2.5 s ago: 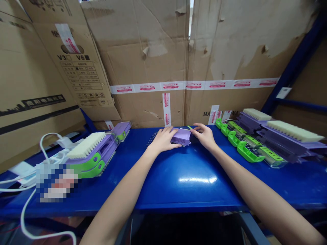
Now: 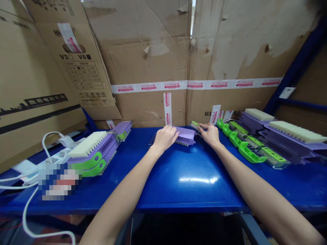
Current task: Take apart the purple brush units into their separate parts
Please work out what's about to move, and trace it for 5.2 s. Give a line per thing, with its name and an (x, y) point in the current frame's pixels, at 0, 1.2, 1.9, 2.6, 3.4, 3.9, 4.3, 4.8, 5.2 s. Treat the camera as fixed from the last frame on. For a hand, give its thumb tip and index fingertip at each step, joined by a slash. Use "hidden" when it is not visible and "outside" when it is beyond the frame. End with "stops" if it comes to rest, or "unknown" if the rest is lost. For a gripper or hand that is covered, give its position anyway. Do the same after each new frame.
purple brush body: (182, 135) (186, 127) stops
green and clear dispenser insert: (197, 127) (179, 133) (146, 126) (141, 129) (142, 130) (139, 129) (137, 128) stops
left hand: (178, 133)/(174, 135) (181, 138)/(179, 127) (149, 125)/(145, 121) (145, 132)/(143, 128) (145, 132)/(142, 128) (140, 132)/(140, 131) (139, 134)/(137, 129) stops
right hand: (199, 127)/(198, 124) (183, 136)/(179, 133) (186, 134)/(182, 127) stops

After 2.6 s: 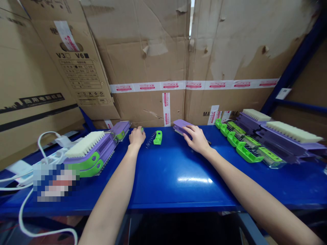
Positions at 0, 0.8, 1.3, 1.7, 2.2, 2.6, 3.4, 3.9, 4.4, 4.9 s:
left hand: (143, 132)/(141, 128) (143, 132)/(141, 128) (138, 131)/(139, 131) (137, 134)/(136, 129) (134, 132)/(135, 131) (134, 133)/(135, 129) (136, 134)/(137, 129) (136, 134)/(138, 130) (140, 131)/(139, 126) (154, 137)/(154, 133)

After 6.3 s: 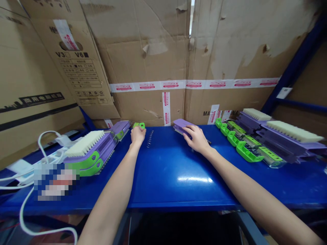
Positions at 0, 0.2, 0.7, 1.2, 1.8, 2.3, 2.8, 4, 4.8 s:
metal coil spring: (150, 139) (150, 139) (150, 139) (150, 139) (154, 137) (142, 124) (141, 128) (140, 130) (141, 131)
left hand: (145, 129)/(144, 132) (145, 130)/(144, 131) (145, 131)/(141, 129) (147, 132)/(146, 129) (157, 147)/(151, 146) (144, 127)/(139, 130) (144, 132)/(136, 130) (143, 133)/(139, 126) (143, 133)/(138, 127)

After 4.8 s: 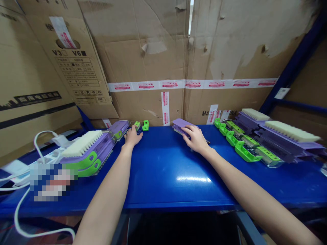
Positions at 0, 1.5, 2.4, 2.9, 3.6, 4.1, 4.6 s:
purple brush body: (183, 127) (183, 127) (183, 127) (183, 127) (182, 126) (177, 114) (122, 118)
purple and green brush unit: (119, 129) (121, 126) (139, 112) (163, 127) stops
left hand: (142, 133)/(137, 127) (129, 125)/(118, 119) (147, 111)/(130, 99) (170, 128)/(160, 118) (192, 127)/(180, 125) (178, 120)/(170, 107) (131, 119)/(116, 112)
right hand: (183, 134)/(180, 129) (184, 134)/(180, 128) (185, 132)/(184, 125) (188, 132)/(190, 124) (195, 124)/(193, 121) (199, 123)/(196, 119) (196, 124)/(194, 121)

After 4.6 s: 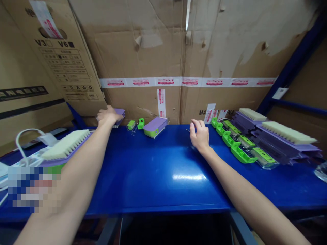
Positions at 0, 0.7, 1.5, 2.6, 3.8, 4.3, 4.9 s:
purple brush body: (115, 116) (115, 123) (111, 125) stops
purple and green brush unit: (155, 127) (155, 127) (155, 126) (168, 132) stops
left hand: (125, 117)/(109, 110) (124, 124)/(113, 121) (159, 125)/(153, 119) (157, 135)/(165, 128) (163, 138)/(160, 126) stops
right hand: (192, 124)/(190, 120) (190, 125)/(189, 121) (188, 126)/(187, 123) (176, 137)/(179, 123) (178, 137)/(180, 124) stops

